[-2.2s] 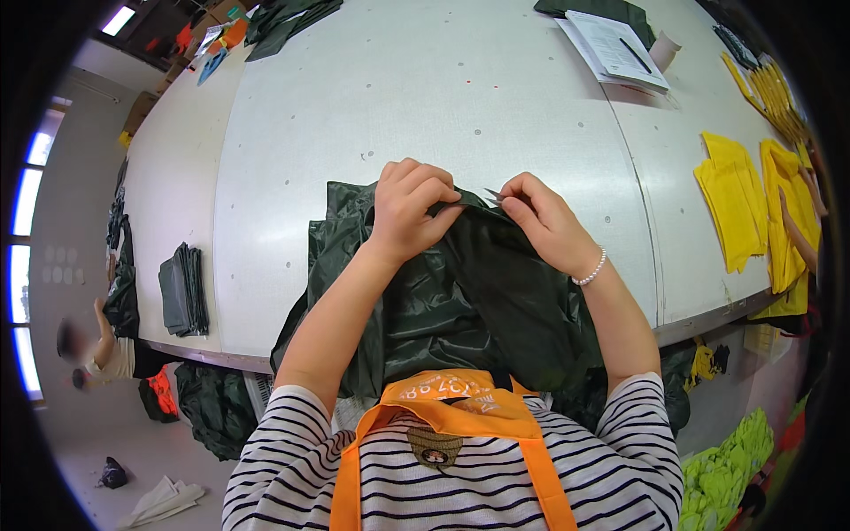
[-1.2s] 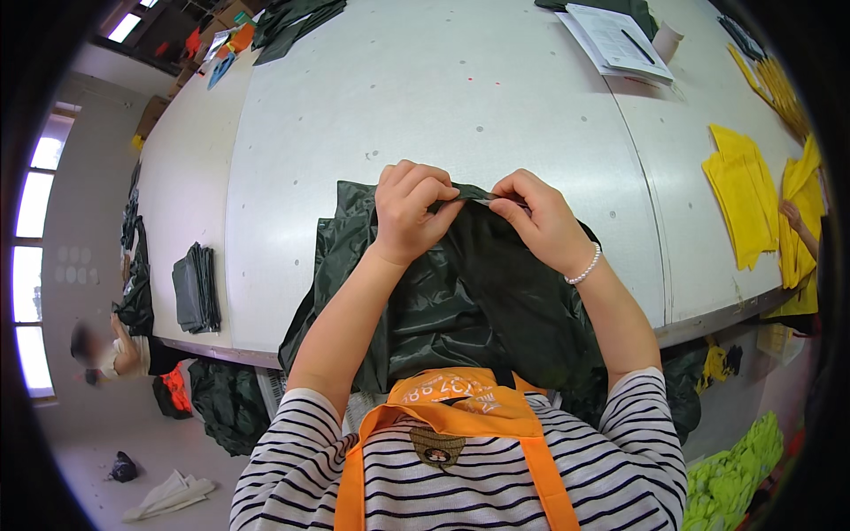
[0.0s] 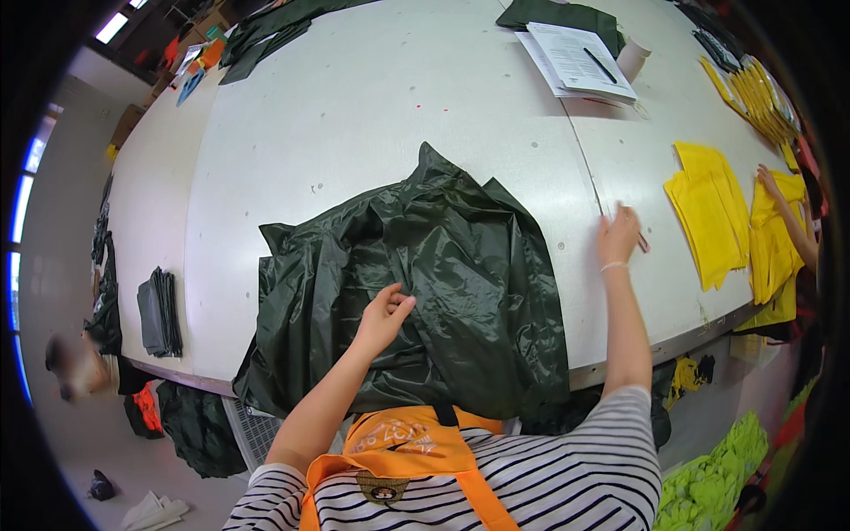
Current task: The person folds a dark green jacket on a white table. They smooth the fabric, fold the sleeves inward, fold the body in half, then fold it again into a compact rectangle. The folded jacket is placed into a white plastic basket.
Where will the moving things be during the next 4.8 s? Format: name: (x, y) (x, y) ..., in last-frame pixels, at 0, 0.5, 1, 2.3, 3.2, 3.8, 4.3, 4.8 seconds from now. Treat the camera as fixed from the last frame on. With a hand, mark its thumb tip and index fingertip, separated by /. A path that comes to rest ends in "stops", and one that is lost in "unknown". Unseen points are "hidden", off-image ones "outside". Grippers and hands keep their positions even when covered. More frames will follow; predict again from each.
dark green jacket: (412, 292) (371, 336) (286, 507) (218, 277) (339, 254) (326, 276) (341, 266) (350, 270)
left hand: (411, 301)/(399, 285) (381, 297)/(389, 292) outside (46, 207)/(36, 207) (300, 290)/(284, 268) (285, 362)/(285, 364) (284, 368)/(308, 378) (300, 364)/(307, 364)
right hand: (605, 218)/(615, 207) (399, 397)/(390, 360) (300, 404)/(287, 392) unknown

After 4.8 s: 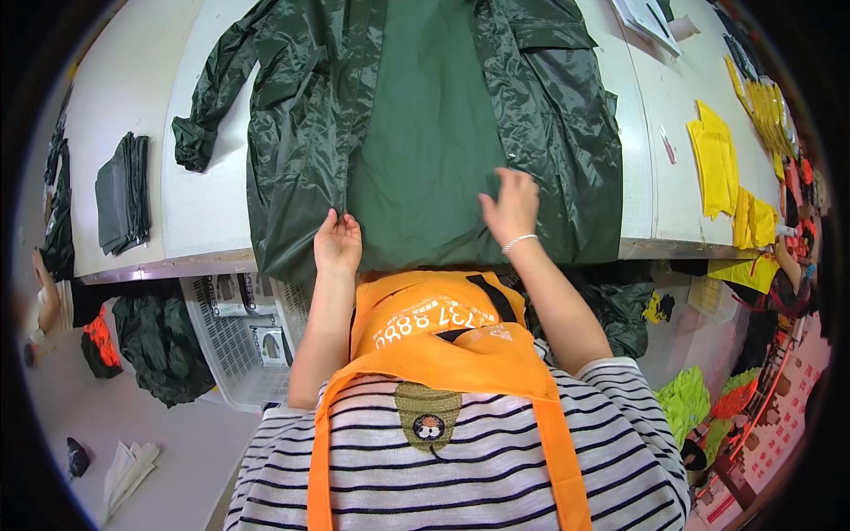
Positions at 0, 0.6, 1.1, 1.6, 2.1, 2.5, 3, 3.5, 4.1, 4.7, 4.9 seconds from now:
dark green jacket: (432, 93) (457, 104) (448, 113) (452, 115) (454, 114) (452, 115) (451, 118) (450, 120) (436, 107) (412, 127) (418, 118)
left hand: (328, 210)/(335, 211) (402, 209)/(408, 206) (457, 185)/(465, 188) (459, 186)/(466, 189) (461, 191)/(465, 195) (454, 197)/(456, 198) (452, 199)/(457, 201) (446, 210)/(452, 216) (445, 272)/(452, 281) (440, 326)/(439, 332) (421, 214)/(417, 219)
right hand: (485, 194)/(498, 171) (526, 183)/(521, 186) (471, 227)/(487, 231) (482, 205)/(496, 199) (469, 205)/(468, 210) (471, 206)/(472, 209) (465, 208)/(465, 210) (461, 209)/(462, 211) (452, 139)/(449, 134) (415, 5)/(419, 6) (433, 24)/(431, 19)

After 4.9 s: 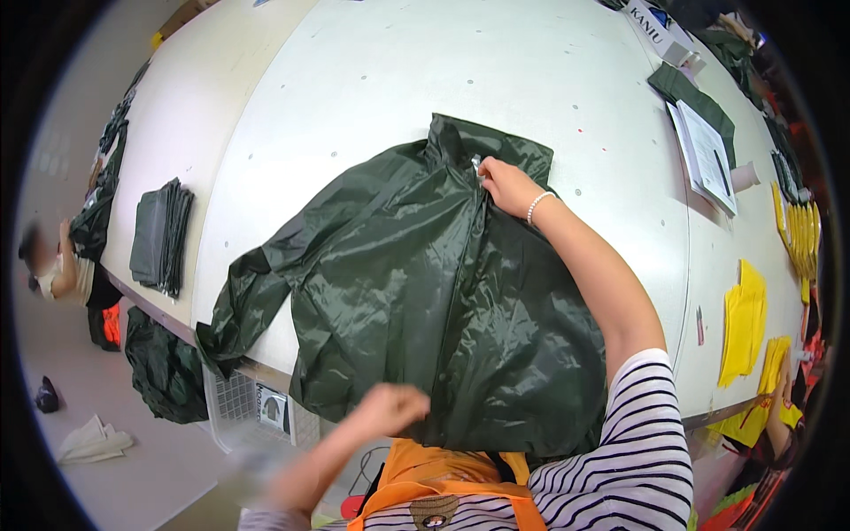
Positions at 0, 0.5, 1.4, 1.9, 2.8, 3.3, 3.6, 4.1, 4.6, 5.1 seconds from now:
dark green jacket: (449, 295) (465, 288) (458, 284) (456, 290) (450, 291) (450, 292) (459, 298) (442, 294) stops
left hand: (427, 406)/(424, 404) (472, 214)/(471, 180) (480, 207)/(490, 178) (474, 207)/(487, 172) (466, 193)/(469, 185) (461, 188)/(458, 167) (478, 196)/(455, 196) (476, 190)/(466, 201) (470, 188)/(459, 196) (329, 210)/(318, 216)
right hand: (485, 183)/(484, 175) (516, 210)/(518, 197) (507, 221)/(503, 212) (491, 213)/(492, 203) (489, 214)/(495, 207) (502, 188)/(498, 179) (505, 212)/(516, 210) (479, 200)/(481, 198) (485, 203)/(482, 201) (607, 297)/(614, 310)

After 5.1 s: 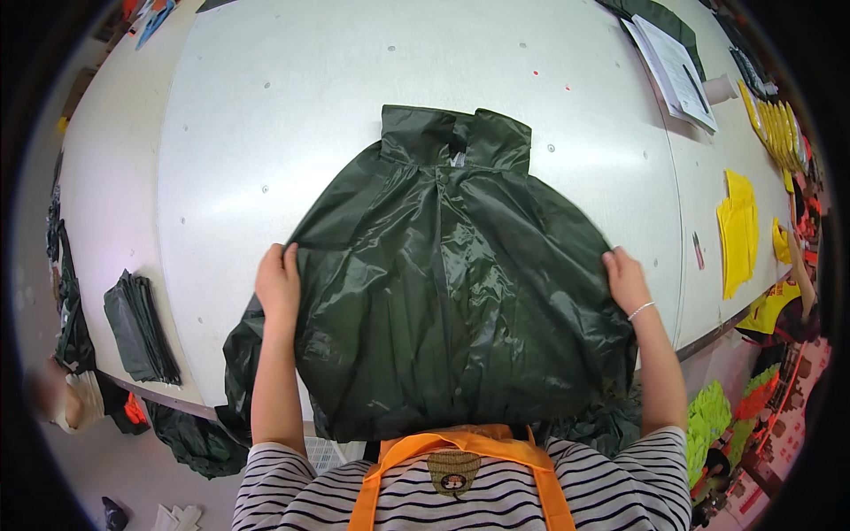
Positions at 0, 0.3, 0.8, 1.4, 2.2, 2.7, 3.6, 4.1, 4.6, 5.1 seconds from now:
dark green jacket: (449, 299) (451, 295) (439, 301) (444, 264) (439, 248) (449, 262) (456, 277) (475, 258) (479, 264) (473, 297)
left hand: (291, 247)/(282, 255) (268, 238)/(254, 240) (344, 365)/(312, 341) (380, 213)/(371, 195) (423, 176)/(422, 195) (430, 257)/(415, 258) (447, 300)/(439, 306) (422, 298)/(421, 311) (404, 290)/(409, 297) (420, 398)/(411, 374)
right hand: (609, 252)/(618, 262) (633, 179)/(644, 183) (564, 318)/(588, 289) (427, 210)/(437, 187) (426, 199)/(435, 198) (445, 262)/(457, 231) (448, 300)/(453, 295) (433, 313)/(432, 307) (421, 312)/(431, 309) (452, 338)/(459, 322)

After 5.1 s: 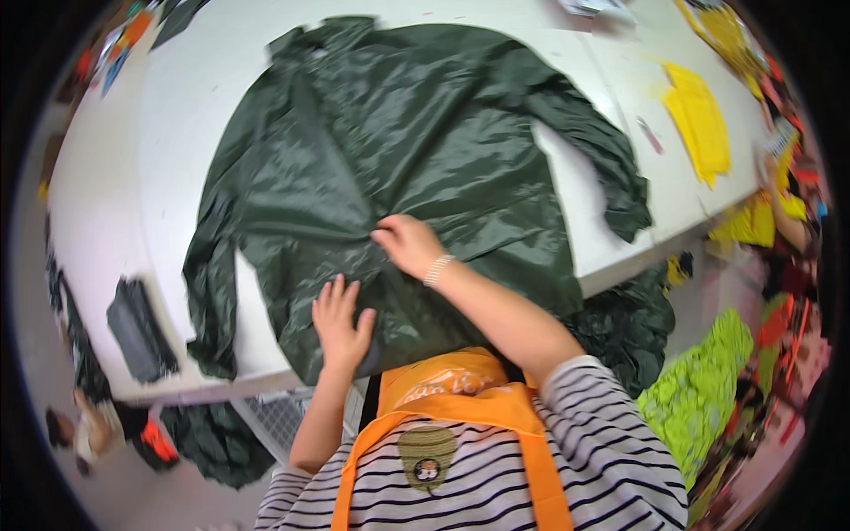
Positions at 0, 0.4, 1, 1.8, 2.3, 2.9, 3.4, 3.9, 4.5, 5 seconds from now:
dark green jacket: (392, 199) (378, 201) (376, 191) (381, 197) (387, 206) (398, 202) (397, 204) (397, 204) (368, 195) (379, 198)
small pink thread snips: (651, 135) (651, 135) (651, 135) (651, 135) (651, 135) (651, 135) (651, 135) (620, 111) (408, 229) (423, 238)
left hand: (369, 312)/(353, 286) (374, 337)/(354, 309) (388, 236)/(376, 252) (405, 280)/(398, 271) (430, 307)/(417, 319) (431, 308)/(425, 330) (419, 300)/(410, 270) (440, 329)/(427, 299) (316, 275)/(304, 273) (307, 249)/(290, 260)
right hand: (380, 240)/(387, 226) (515, 266)/(531, 231) (403, 247)/(406, 237) (396, 239)/(404, 234) (437, 317)/(447, 305) (433, 332)/(442, 325) (490, 282)/(488, 278) (619, 112)/(621, 108) (391, 223)/(383, 228) (408, 234)/(401, 231)

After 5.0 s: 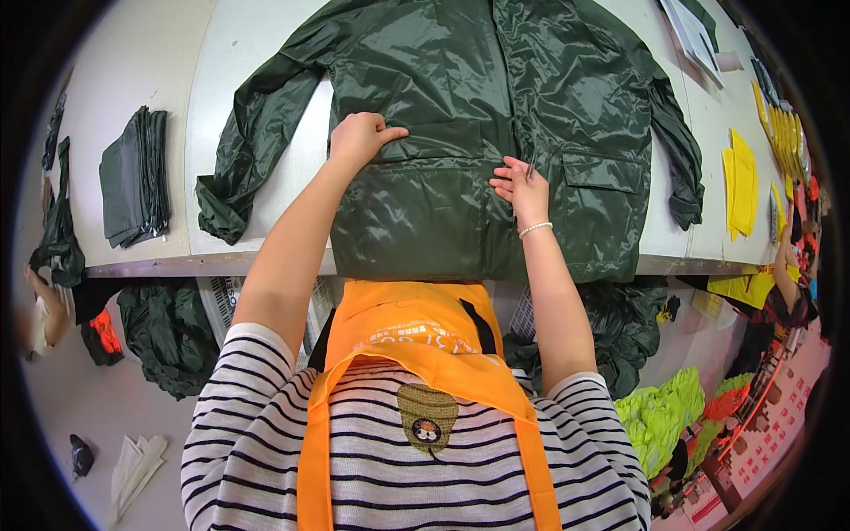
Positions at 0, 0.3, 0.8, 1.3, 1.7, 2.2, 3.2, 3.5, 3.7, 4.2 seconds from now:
dark green jacket: (498, 119) (492, 117) (471, 117) (415, 124) (412, 125) (425, 120) (437, 114) (436, 114) (435, 114) (427, 117)
small pink thread snips: (530, 174) (529, 162) (483, 182) (315, 186) (319, 192) (316, 198) (311, 178) (307, 175) (315, 165) (302, 174)
left hand: (406, 134)/(375, 139) (410, 167)/(386, 166) (202, 200)/(186, 209) (268, 226)/(259, 234) (265, 194)/(269, 168) (289, 181)/(296, 171) (282, 175)/(291, 174) (291, 188)/(294, 188) (282, 180)/(284, 176) (269, 175)/(276, 171)
right hand: (516, 164)/(504, 160) (513, 152)/(501, 151) (465, 179)/(478, 194) (291, 203)/(289, 183) (290, 208)/(286, 193) (292, 199)/(290, 195) (295, 195)/(297, 180) (302, 182)/(300, 167) (295, 179)/(307, 160) (283, 187)/(295, 177)

